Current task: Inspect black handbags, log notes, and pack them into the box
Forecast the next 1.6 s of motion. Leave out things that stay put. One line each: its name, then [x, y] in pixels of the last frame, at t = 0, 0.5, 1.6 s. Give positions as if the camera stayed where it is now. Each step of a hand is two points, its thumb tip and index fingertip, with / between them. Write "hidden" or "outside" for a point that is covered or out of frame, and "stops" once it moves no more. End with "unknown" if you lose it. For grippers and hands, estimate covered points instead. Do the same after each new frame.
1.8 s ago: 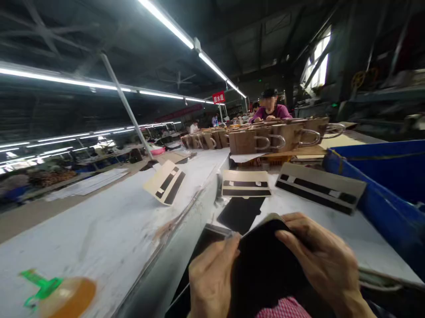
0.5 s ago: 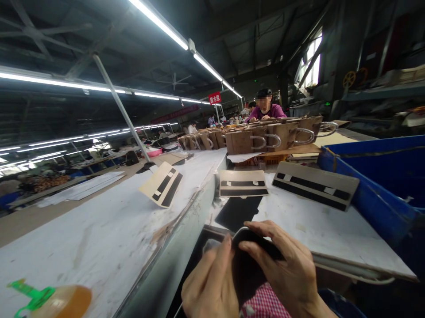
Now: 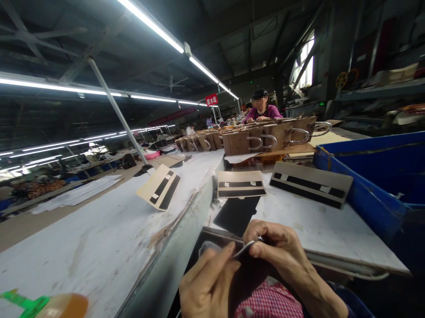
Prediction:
black handbag panel with clasp: [244, 274] [221, 285] [217, 287]
left hand: [231, 259]/[238, 246] [205, 238]/[211, 256] [183, 252]/[187, 252]
right hand: [244, 247]/[248, 252] [258, 243]/[242, 250] [208, 260]/[208, 248]

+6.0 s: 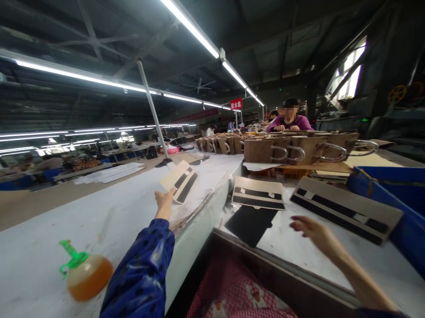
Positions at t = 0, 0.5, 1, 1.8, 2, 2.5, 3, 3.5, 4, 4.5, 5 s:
beige-backed handbag panel with black strips: [180, 182] [179, 182] [176, 185] [173, 184] [174, 179] [218, 258] [214, 282] [217, 273] [219, 273] stops
black lining sheet: [251, 223] [250, 223] [320, 189] [316, 275] [315, 276] [279, 280] [266, 299] [260, 302] stops
right hand: [300, 224]/[291, 227] [249, 243]/[246, 238] [366, 180]/[365, 189] [270, 249]/[269, 232] [270, 240]/[271, 242] [270, 240]/[267, 236] [245, 271]/[236, 261] [250, 279]/[232, 272] [255, 280]/[234, 270] stops

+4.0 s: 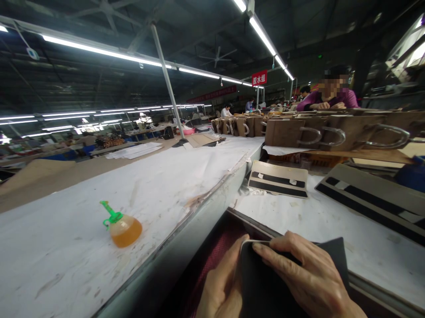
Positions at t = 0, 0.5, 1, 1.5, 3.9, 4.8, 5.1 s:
beige-backed handbag panel with black strips: [244, 247] [246, 248] [246, 248] [242, 248] [260, 253] [265, 231] [268, 240]
black lining sheet: [289, 283] [291, 283] [292, 283] [287, 284] [270, 259] [264, 260] [276, 267]
right hand: [278, 258]/[259, 246] [278, 259]/[259, 246] [278, 260]/[259, 246] [273, 259]/[252, 246] [258, 231]/[252, 236] [298, 226]/[299, 235] [302, 224]/[310, 235]

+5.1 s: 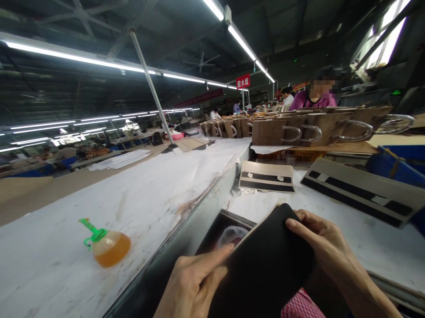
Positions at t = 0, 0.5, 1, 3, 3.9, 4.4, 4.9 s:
beige-backed handbag panel with black strips: [256, 238] [258, 237] [269, 247] [285, 254] [288, 259] [293, 270] [244, 268]
black lining sheet: [264, 265] [272, 267] [278, 267] [295, 269] [298, 277] [298, 284] hidden
left hand: [221, 266]/[233, 249] [227, 266]/[241, 255] [239, 251]/[249, 243] unknown
right hand: [285, 219]/[294, 229] [288, 219]/[292, 225] [295, 222]/[301, 231] [304, 231]/[312, 246] [299, 239]/[310, 256] [293, 239]/[316, 253] [252, 228]/[255, 242]

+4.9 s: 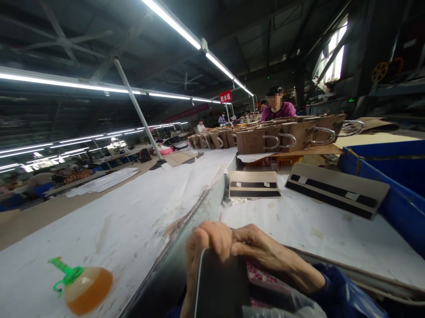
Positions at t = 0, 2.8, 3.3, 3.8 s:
beige-backed handbag panel with black strips: [224, 287] [253, 276] hidden hidden
right hand: [232, 243]/[238, 257] [273, 270]/[265, 259] unknown

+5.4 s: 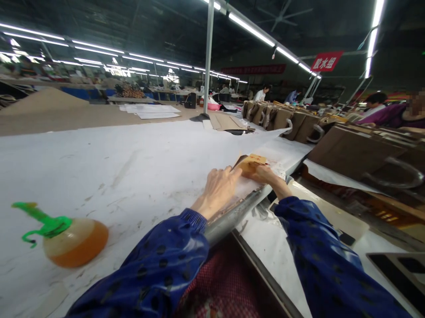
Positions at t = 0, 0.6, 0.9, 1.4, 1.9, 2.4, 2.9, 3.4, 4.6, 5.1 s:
yellow-covered notepad: hidden [252, 165] [250, 164] [251, 169] [266, 162] [266, 159] [290, 126] [247, 174] [236, 172] [221, 168]
large beige cardboard sheet: hidden [234, 133] [221, 131] [219, 135] [227, 137] [221, 137] [217, 135] [216, 129] [220, 121] [222, 116]
red pen: hidden hidden hidden hidden [296, 142] [291, 130] [415, 9] [260, 109] [314, 134] [275, 174]
left hand: [229, 179]/[237, 174] [209, 166]/[214, 159] [201, 164]/[205, 161] [212, 175]/[217, 169] [230, 180]/[233, 171] [228, 184]/[225, 173] [224, 172]/[222, 165] [213, 151]/[225, 160] [219, 159]/[209, 171] [204, 152]/[205, 155]

